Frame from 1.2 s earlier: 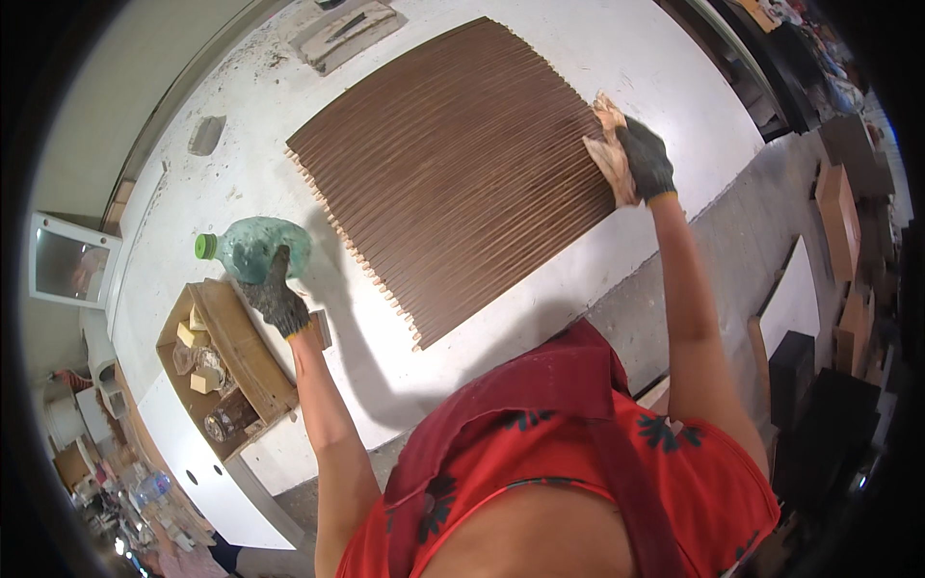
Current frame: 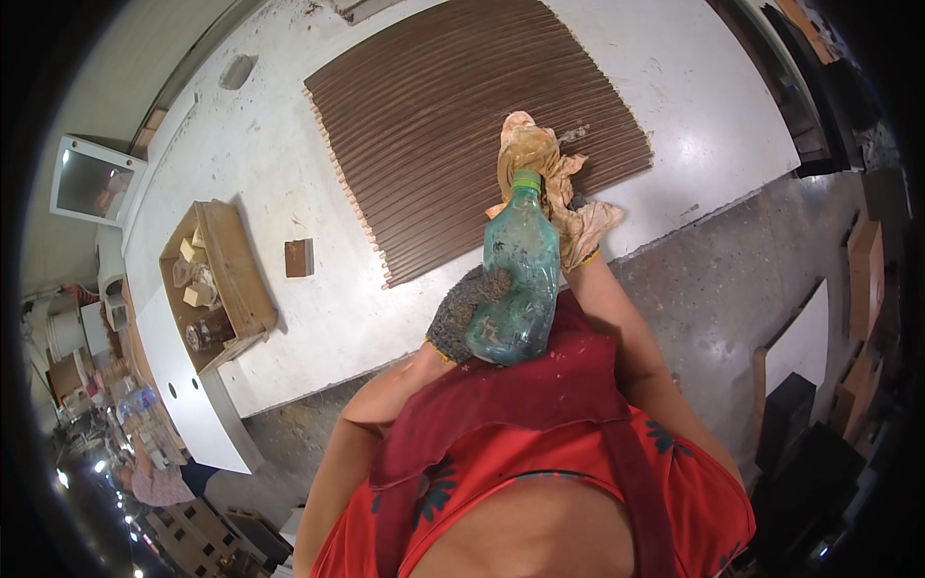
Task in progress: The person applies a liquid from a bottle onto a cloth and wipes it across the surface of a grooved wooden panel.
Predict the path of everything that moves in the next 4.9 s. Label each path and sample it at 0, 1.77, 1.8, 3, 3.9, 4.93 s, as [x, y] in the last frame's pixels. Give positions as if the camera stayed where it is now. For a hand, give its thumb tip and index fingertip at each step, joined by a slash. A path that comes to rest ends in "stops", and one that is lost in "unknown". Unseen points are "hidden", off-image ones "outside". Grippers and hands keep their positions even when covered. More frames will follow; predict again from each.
green plastic bottle: [517, 275] [275, 172] stops
stained beige cloth: [549, 181] [355, 201] [360, 201] [371, 229] [583, 151] [627, 143]
left hand: [498, 279]/[520, 267] [429, 279]/[372, 224] [428, 279]/[371, 226] [425, 282]/[375, 230] [426, 280]/[369, 229] [418, 279]/[366, 229]
right hand: [524, 178]/[511, 161] [382, 225]/[368, 184] [392, 215]/[380, 172] [385, 252]/[379, 216] [564, 168]/[575, 133] [624, 148]/[626, 122]

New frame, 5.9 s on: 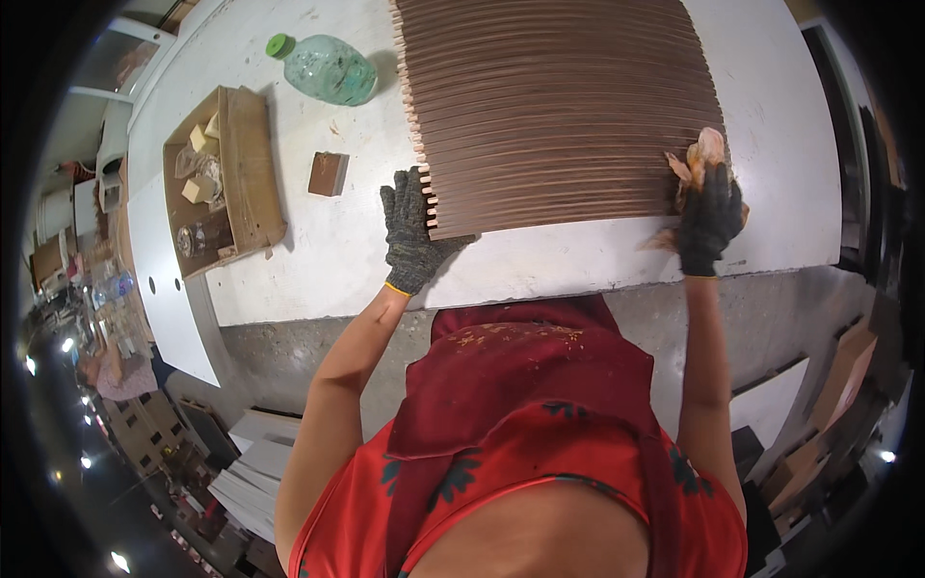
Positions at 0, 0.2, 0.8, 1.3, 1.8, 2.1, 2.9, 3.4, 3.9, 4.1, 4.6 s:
green plastic bottle: [328, 69] [328, 69] [328, 69] [328, 69] [312, 76] [474, 119] [652, 240] [479, 33] [457, 40] [467, 36] [468, 44]
stained beige cloth: [697, 171] [545, 187] [691, 127] [730, 171] [752, 231] [720, 198] [673, 157] [668, 138] [630, 145] [714, 148] [708, 108]
left hand: [471, 231]/[436, 176] [479, 230]/[448, 177] [473, 231]/[440, 177] [352, 107]/[283, 106] [333, 82]/[300, 70] [473, 163]/[450, 108] [638, 252]/[643, 233] [498, 63]/[447, 20] [483, 67]/[453, 35] [488, 66]/[456, 30] [486, 75]/[450, 39]
right hand: [700, 185]/[713, 166] [555, 214]/[561, 174] [683, 113]/[700, 104] [738, 159]/[738, 150] [775, 231]/[764, 202] [741, 193]/[727, 164] [661, 143]/[657, 120] [654, 163]/[678, 131] [616, 179]/[664, 135] [667, 158]/[713, 131] [662, 117]/[693, 88]

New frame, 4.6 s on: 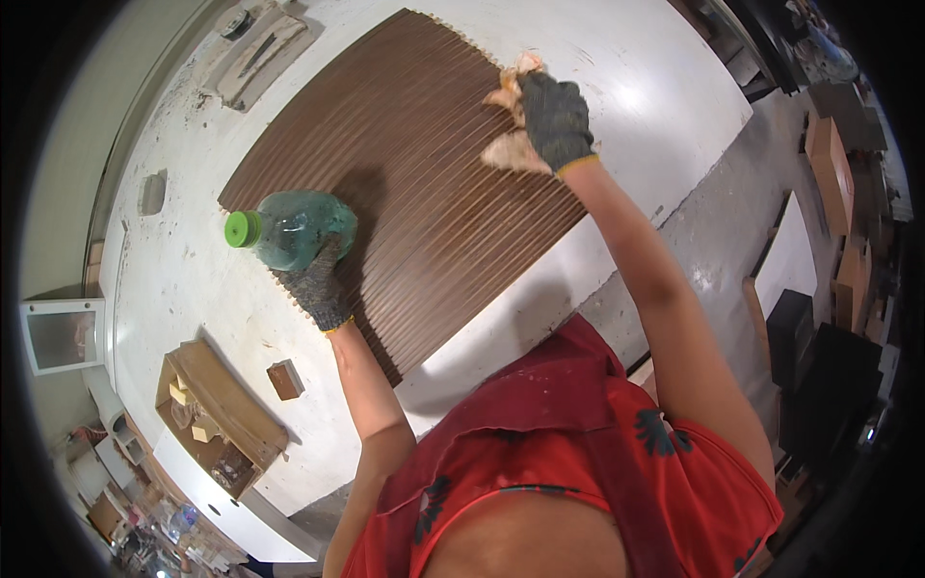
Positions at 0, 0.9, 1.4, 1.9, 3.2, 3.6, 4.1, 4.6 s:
green plastic bottle: [298, 231] [310, 234] [309, 236] [310, 231] [273, 271] [192, 280] stops
stained beige cloth: [515, 116] [460, 74] [460, 79] [432, 95] [380, 91] [359, 128] [250, 215] [260, 204]
left hand: [330, 242]/[287, 229] [347, 240]/[288, 235] [346, 241]/[298, 233] [347, 236]/[297, 230] [301, 265]/[265, 263] [207, 272]/[192, 290] [184, 252]/[179, 235] [203, 209]/[221, 179]
right hand: [481, 163]/[490, 109] [436, 90]/[446, 58] [449, 94]/[464, 62] [416, 150]/[427, 103] [381, 105]/[378, 77] [370, 179]/[343, 118] [258, 223]/[239, 196] [270, 186]/[248, 188]

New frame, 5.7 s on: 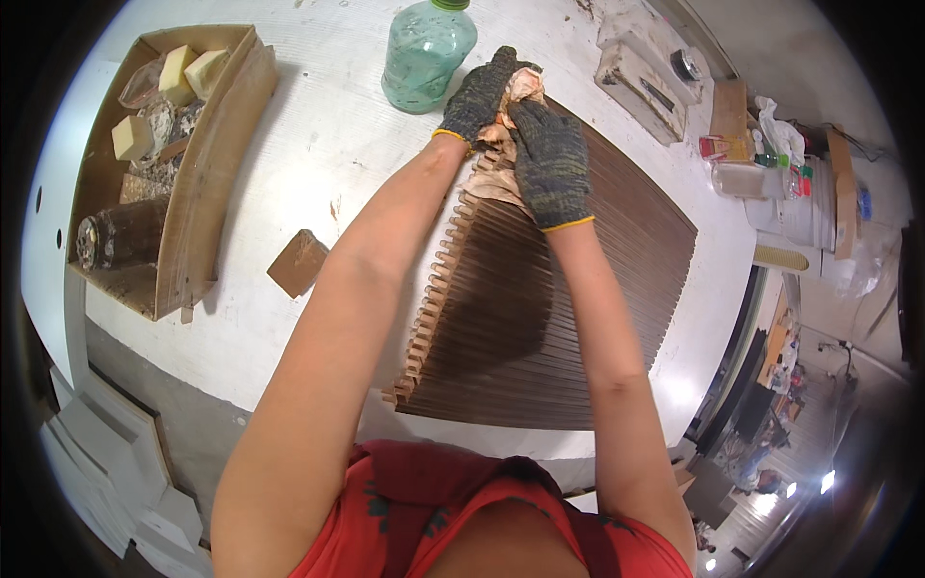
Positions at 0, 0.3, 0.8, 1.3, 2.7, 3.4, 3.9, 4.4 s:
stained beige cloth: [503, 137] [563, 181] [659, 221] [491, 114] [503, 205] [435, 286] [467, 279] [593, 365]
left hand: [507, 71]/[511, 57] [508, 66]/[528, 68] [498, 55]/[526, 75] [481, 53]/[502, 65] [483, 55]/[504, 57] [475, 161]/[471, 128] [403, 390]/[407, 327] [413, 387]/[416, 334]
right hand: [519, 138]/[514, 115] [558, 180]/[571, 151] [675, 202]/[670, 204] [525, 122]/[529, 99] [546, 239]/[529, 199] [443, 314]/[479, 274] [431, 325]/[479, 287] [559, 362]/[592, 355]

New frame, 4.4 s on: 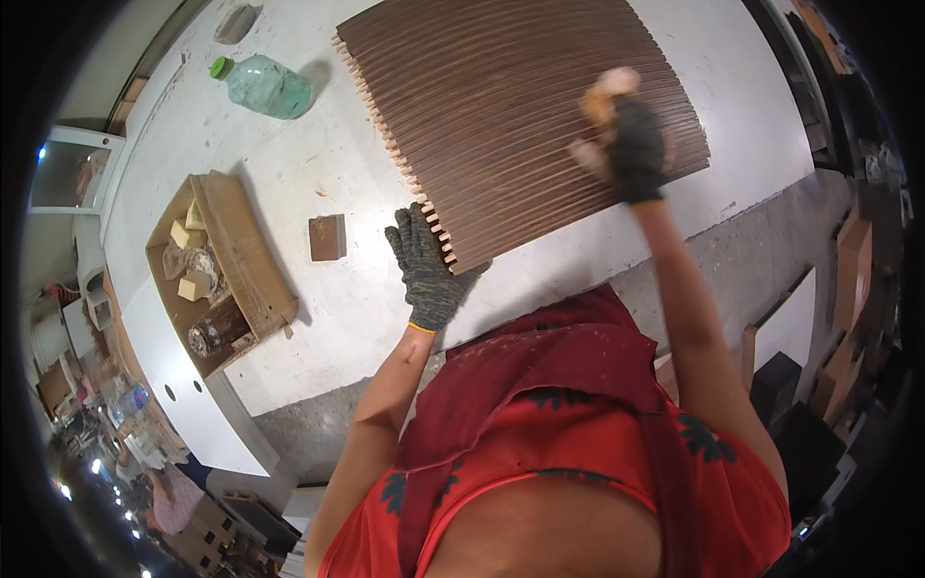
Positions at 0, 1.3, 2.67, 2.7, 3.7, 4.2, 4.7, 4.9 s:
stained beige cloth: [607, 118] [517, 185] [516, 155] [476, 169] [512, 167] [658, 98] [665, 88] [566, 53]
left hand: [484, 259]/[433, 212] [481, 260]/[424, 212] [474, 259]/[425, 213] [471, 259]/[422, 216] [480, 257]/[457, 184] [483, 251]/[462, 182] [488, 249]/[458, 182] [487, 252]/[453, 191]
right hand: [577, 141]/[596, 110] [528, 227]/[516, 177] [527, 174]/[526, 140] [499, 196]/[491, 162] [530, 187]/[527, 145] [663, 110]/[655, 99] [671, 64]/[674, 59] [585, 68]/[581, 46]

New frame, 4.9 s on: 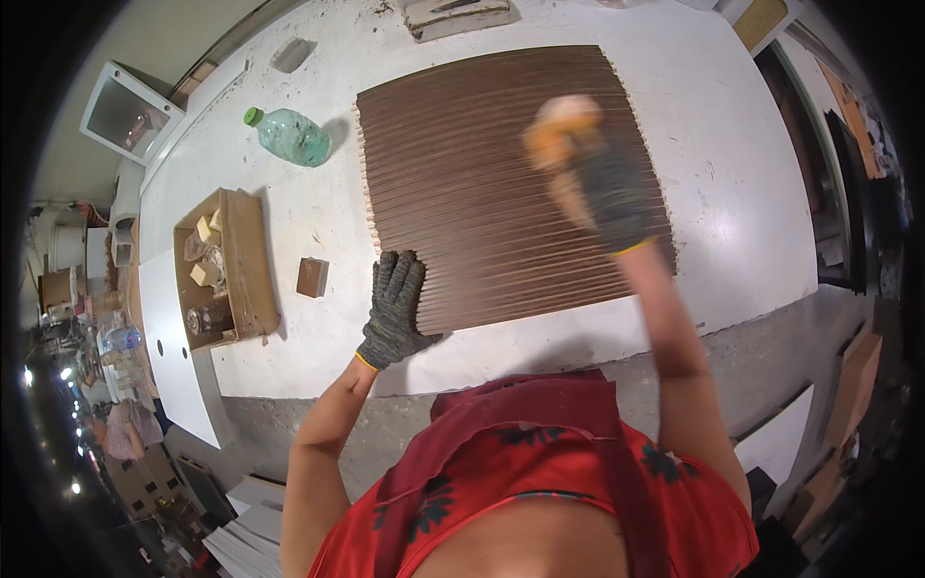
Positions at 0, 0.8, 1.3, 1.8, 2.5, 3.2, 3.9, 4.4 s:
stained beige cloth: [564, 152] [702, 169] [467, 218] [522, 260] [719, 208] stops
left hand: [445, 322]/[422, 263] [440, 331]/[389, 286] [449, 325]/[402, 287] [448, 325]/[401, 290] [404, 322]/[380, 299] [410, 338]/[379, 312] [400, 357]/[376, 339] [396, 356]/[385, 339]
right hand: [574, 171]/[578, 147] [696, 163]/[694, 148] [475, 232]/[461, 191] [526, 274]/[520, 248] [703, 252]/[715, 232] [680, 289]/[687, 269] [672, 292]/[685, 268] [677, 281]/[676, 259]

